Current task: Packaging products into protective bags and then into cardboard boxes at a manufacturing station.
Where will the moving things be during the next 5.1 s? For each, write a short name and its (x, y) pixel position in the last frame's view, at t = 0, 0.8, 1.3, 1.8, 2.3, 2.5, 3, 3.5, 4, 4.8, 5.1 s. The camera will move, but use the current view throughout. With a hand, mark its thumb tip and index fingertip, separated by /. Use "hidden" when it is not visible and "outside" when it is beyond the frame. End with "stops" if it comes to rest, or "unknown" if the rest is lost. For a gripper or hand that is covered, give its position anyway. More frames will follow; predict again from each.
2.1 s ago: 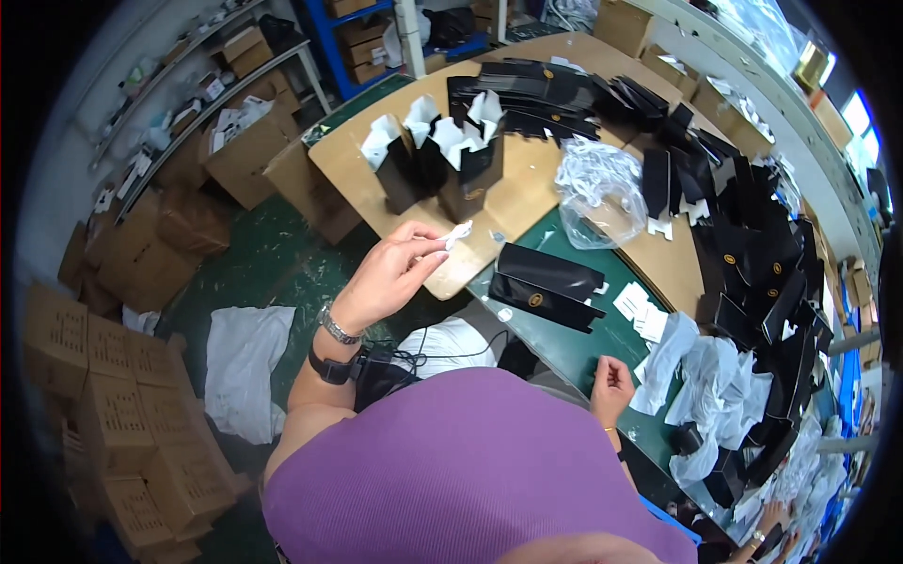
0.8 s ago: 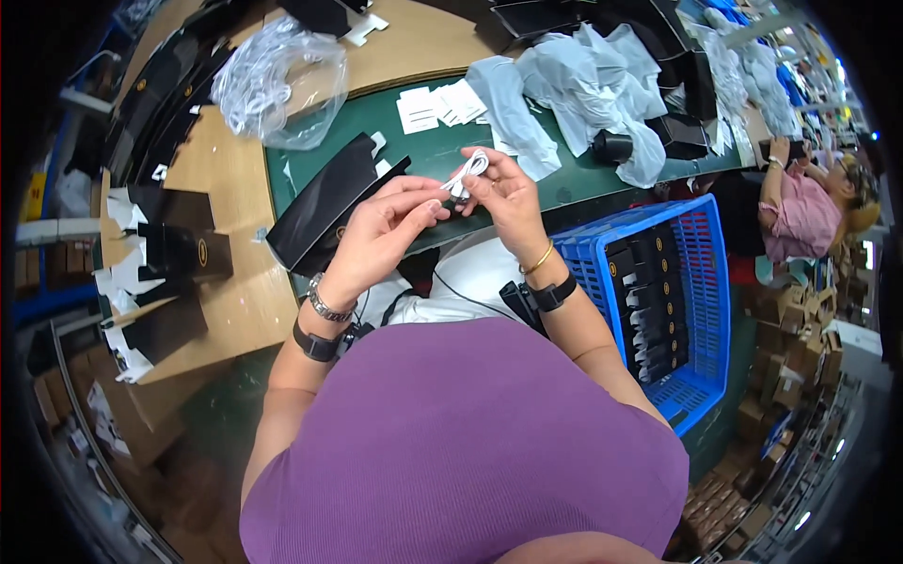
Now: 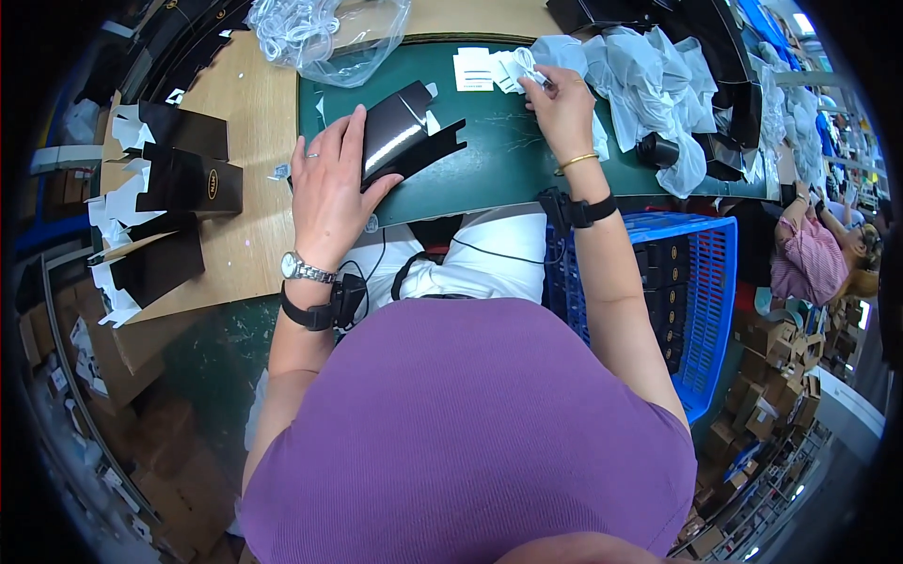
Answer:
coiled white cable: (531, 70) (456, 167) (473, 156) (520, 148) (533, 154) (531, 153) (494, 170) hidden hidden hidden hidden
black cardboard box with gold logo: (398, 137) (359, 147) (359, 147) (424, 167) (409, 137) (404, 152) (427, 183) (442, 180) (401, 157) (382, 184) (382, 184)
small white paper card: hidden (442, 161) (470, 154) (517, 147) (531, 151) (528, 149) (492, 161) hidden hidden hidden hidden
black product in white protective bag: (567, 68) (567, 68) (567, 68) (567, 68) (567, 68) (567, 68) (567, 68) (567, 68) (563, 83) (506, 157) (489, 193)
left hand: (388, 177)/(361, 108) (433, 166)/(427, 129) (421, 173)/(409, 134) (395, 190)/(388, 143) (414, 178)/(367, 120) (402, 199)/(353, 139) (418, 228)/(383, 157) (423, 213)/(397, 151) (395, 194)/(363, 125) (532, 202)/(533, 183) (503, 228)/(508, 195)
right hand: (521, 84)/(530, 70) (468, 181)/(479, 127) (499, 171)/(495, 145) (540, 162)/(540, 141) (551, 165)/(553, 146) (552, 163)/(555, 141) (494, 180)/(500, 150) (484, 170)/(495, 140) (570, 102)/(598, 90) (520, 214)/(538, 182) (528, 199)/(545, 176)

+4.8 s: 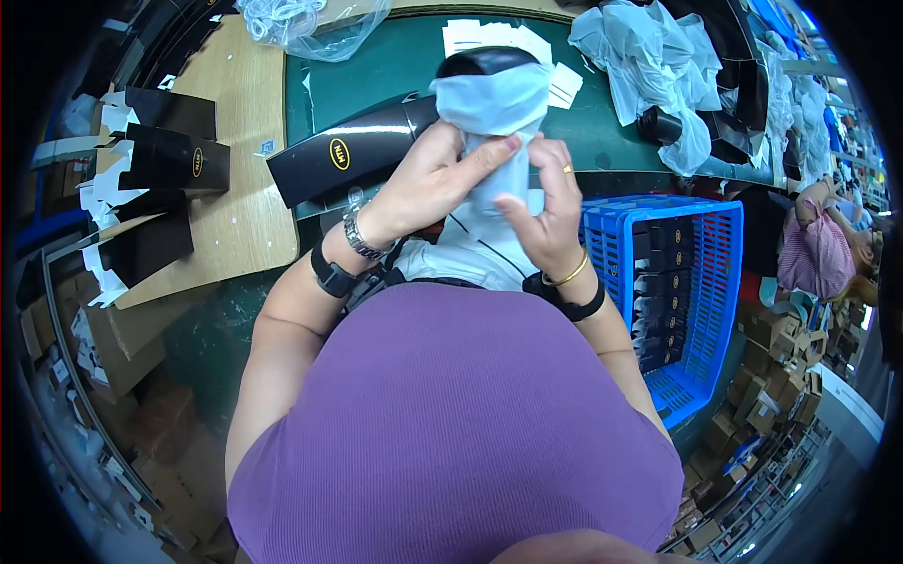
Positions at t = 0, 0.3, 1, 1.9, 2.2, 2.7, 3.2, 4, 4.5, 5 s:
black product in white protective bag: (491, 120) (472, 159) (511, 190) (516, 188) (514, 189) (507, 200) (529, 225) (501, 158) (505, 142) (517, 150)
left hand: (513, 160)/(517, 143) (482, 189)/(490, 157) (498, 247)/(499, 178) (516, 242)/(502, 158) (512, 244)/(504, 158) (511, 256)/(510, 157) (508, 256)/(532, 196) (484, 155)/(504, 183) (497, 167)/(515, 151) (485, 224)/(477, 168)
right hand: (503, 175)/(522, 141) (509, 157)/(527, 131) (564, 144)/(566, 135) (611, 136)/(588, 136) (601, 147)/(581, 126) (524, 157)/(540, 177) (575, 144)/(592, 168) (574, 146)/(577, 128) (521, 163)/(556, 113) (525, 167)/(546, 117)

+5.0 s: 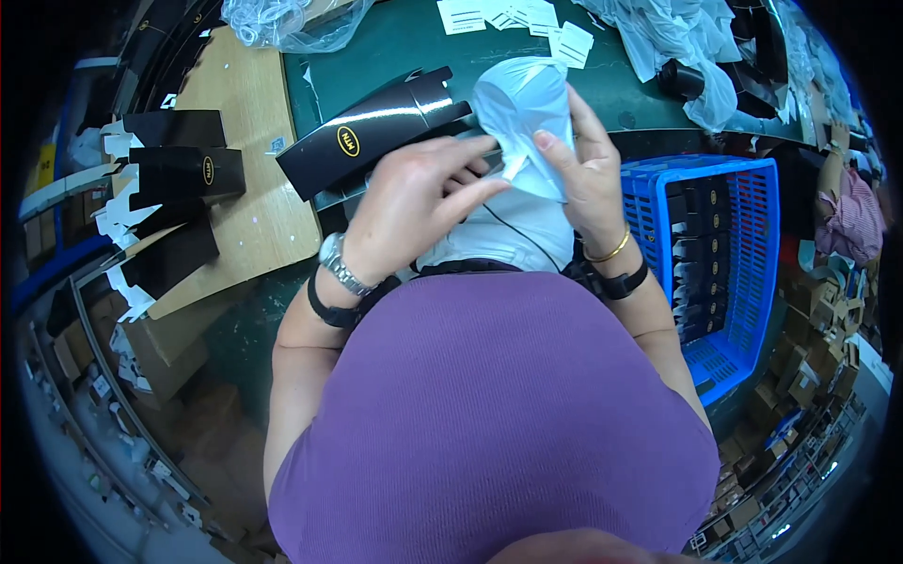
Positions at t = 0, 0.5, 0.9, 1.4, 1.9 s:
black cardboard box with gold logo: (370, 133) (389, 121) (380, 148) (393, 166) (430, 176)
black product in white protective bag: (526, 120) (581, 115) (565, 118) (526, 160) (521, 186)
left hand: (501, 201)/(487, 143) (378, 175)/(345, 119) (380, 206)/(354, 145) (389, 222)/(369, 154) (415, 225)/(397, 144)
right hand: (536, 136)/(553, 82) (591, 150)/(605, 91) (585, 160)/(590, 99) (551, 190)/(537, 139) (542, 204)/(525, 176)

